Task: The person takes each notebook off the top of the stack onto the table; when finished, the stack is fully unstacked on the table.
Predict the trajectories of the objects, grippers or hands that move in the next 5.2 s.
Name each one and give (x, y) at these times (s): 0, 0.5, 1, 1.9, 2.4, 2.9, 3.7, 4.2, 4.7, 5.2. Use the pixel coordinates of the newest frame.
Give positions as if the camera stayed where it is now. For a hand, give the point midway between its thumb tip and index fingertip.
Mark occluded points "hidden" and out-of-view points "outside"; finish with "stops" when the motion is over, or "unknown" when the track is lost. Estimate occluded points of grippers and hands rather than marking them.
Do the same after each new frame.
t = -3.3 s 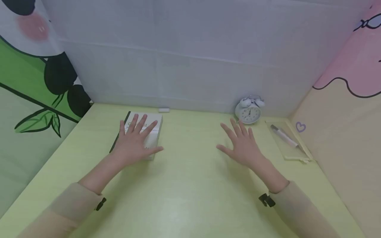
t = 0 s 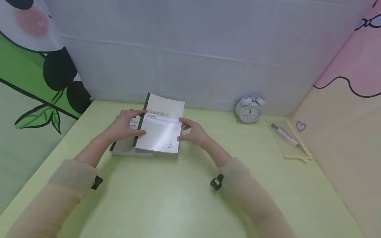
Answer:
white Gambit notebook: (160, 123) (178, 131) (178, 136) (177, 140) stops
white Gambit notebook: (128, 141) (128, 141) (128, 141) (128, 141) (128, 141) (128, 141) (137, 132) (140, 130) (148, 126) (168, 123)
left hand: (142, 121) (160, 131) (162, 138) (161, 135) (134, 127) (119, 130) (121, 131) (123, 127) (130, 127) (149, 124)
right hand: (173, 128) (189, 133) (190, 138) (188, 138) (172, 134) (153, 135) (149, 140) (150, 139) (160, 132) (180, 129)

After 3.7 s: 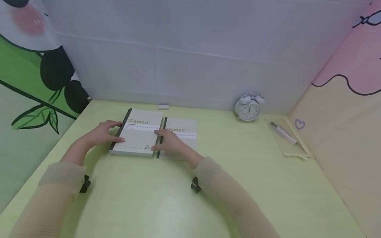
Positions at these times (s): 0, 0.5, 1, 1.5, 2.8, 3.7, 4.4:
white Gambit notebook: (138, 131) (140, 129) (149, 125) (168, 122) (218, 136) (218, 140) (218, 141)
left hand: (120, 131) (122, 127) (130, 126) (149, 123) (198, 138) (198, 143) (195, 138)
right hand: (148, 139) (150, 139) (159, 132) (180, 128) (227, 141) (226, 147) (225, 139)

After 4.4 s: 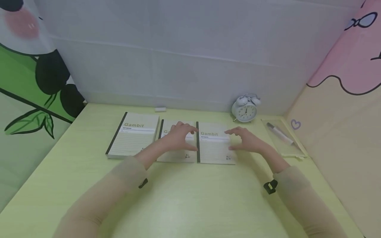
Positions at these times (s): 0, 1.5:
left hand: (192, 140) (114, 131)
right hand: (222, 140) (164, 126)

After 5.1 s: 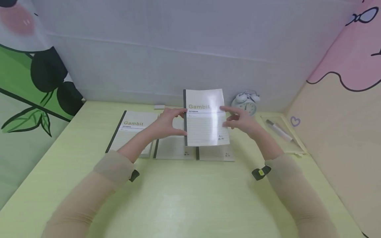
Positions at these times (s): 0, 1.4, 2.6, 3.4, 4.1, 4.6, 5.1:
white Gambit notebook: (206, 118) (253, 137) stops
left hand: (182, 121) (228, 142) (229, 143) (212, 131) (173, 117) (138, 117) (122, 122)
right hand: (216, 116) (261, 136) (257, 138) (241, 124) (208, 116) (180, 119) (159, 126)

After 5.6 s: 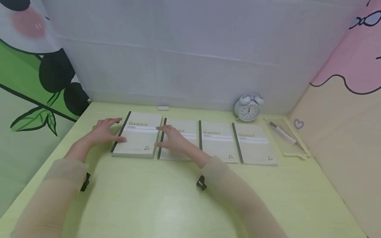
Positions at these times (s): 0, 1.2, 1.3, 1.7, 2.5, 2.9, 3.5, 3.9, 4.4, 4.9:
white Gambit notebook: (138, 134) (139, 133) (139, 133) (139, 131) (136, 137) (134, 151) (128, 180) (122, 191) (117, 192) (117, 192)
left hand: (120, 129) (123, 130) (123, 130) (122, 127) (118, 130) (116, 140) (112, 166) (108, 177) (104, 179) (106, 175)
right hand: (151, 135) (148, 140) (148, 140) (148, 138) (149, 136) (148, 146) (143, 173) (139, 184) (134, 185) (137, 182)

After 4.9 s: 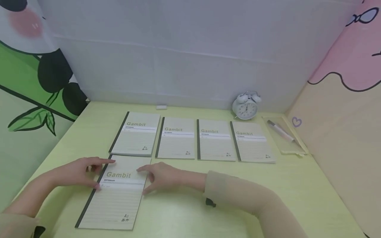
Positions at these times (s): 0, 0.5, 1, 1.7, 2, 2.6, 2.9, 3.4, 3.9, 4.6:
white Gambit notebook: (136, 133) (136, 133) (136, 133) (136, 133) (137, 133) (138, 129) (142, 127) (150, 124) (160, 130) (170, 160)
left hand: (105, 174) (110, 151) (117, 133) (120, 134) (120, 132) (122, 127) (126, 125) (134, 124) (142, 129) (153, 157)
right hand: (135, 181) (145, 149) (153, 130) (148, 136) (147, 137) (148, 133) (153, 129) (163, 122) (172, 127) (184, 157)

